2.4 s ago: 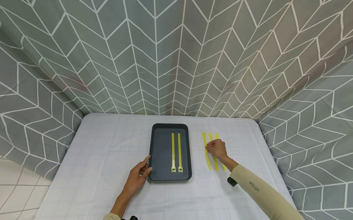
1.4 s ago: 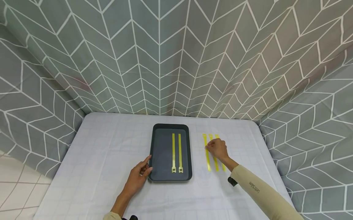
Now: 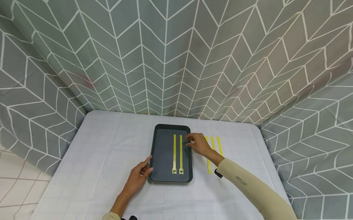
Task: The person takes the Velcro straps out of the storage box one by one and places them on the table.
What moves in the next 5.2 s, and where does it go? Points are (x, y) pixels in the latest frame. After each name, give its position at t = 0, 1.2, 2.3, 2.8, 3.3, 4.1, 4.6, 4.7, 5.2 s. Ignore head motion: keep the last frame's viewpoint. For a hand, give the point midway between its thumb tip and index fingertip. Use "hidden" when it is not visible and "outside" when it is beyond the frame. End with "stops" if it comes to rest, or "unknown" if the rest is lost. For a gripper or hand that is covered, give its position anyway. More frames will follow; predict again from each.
yellow Velcro strap: (175, 154) (175, 154) (173, 157) (172, 155) (178, 145) (197, 146) (201, 149) (201, 151) (202, 154)
right hand: (184, 143) (172, 156) (172, 157) (172, 154) (176, 147) (193, 144) (201, 148) (201, 149) (201, 151)

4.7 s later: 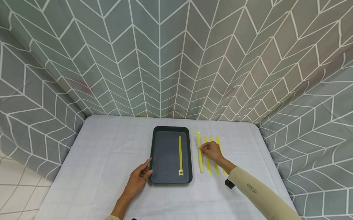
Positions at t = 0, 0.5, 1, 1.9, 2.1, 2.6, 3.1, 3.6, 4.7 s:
right hand: (200, 150) (200, 152) (201, 153) (198, 149) (196, 147) (190, 146) (183, 145) (178, 154) (179, 159)

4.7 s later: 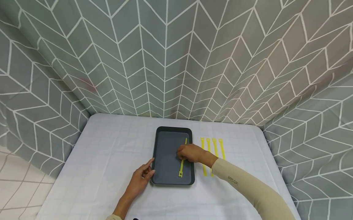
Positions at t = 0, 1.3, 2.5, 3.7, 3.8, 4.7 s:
yellow Velcro strap: (183, 159) (181, 144) (199, 147) (197, 156) stops
right hand: (181, 160) (178, 146) (199, 145) (197, 153) stops

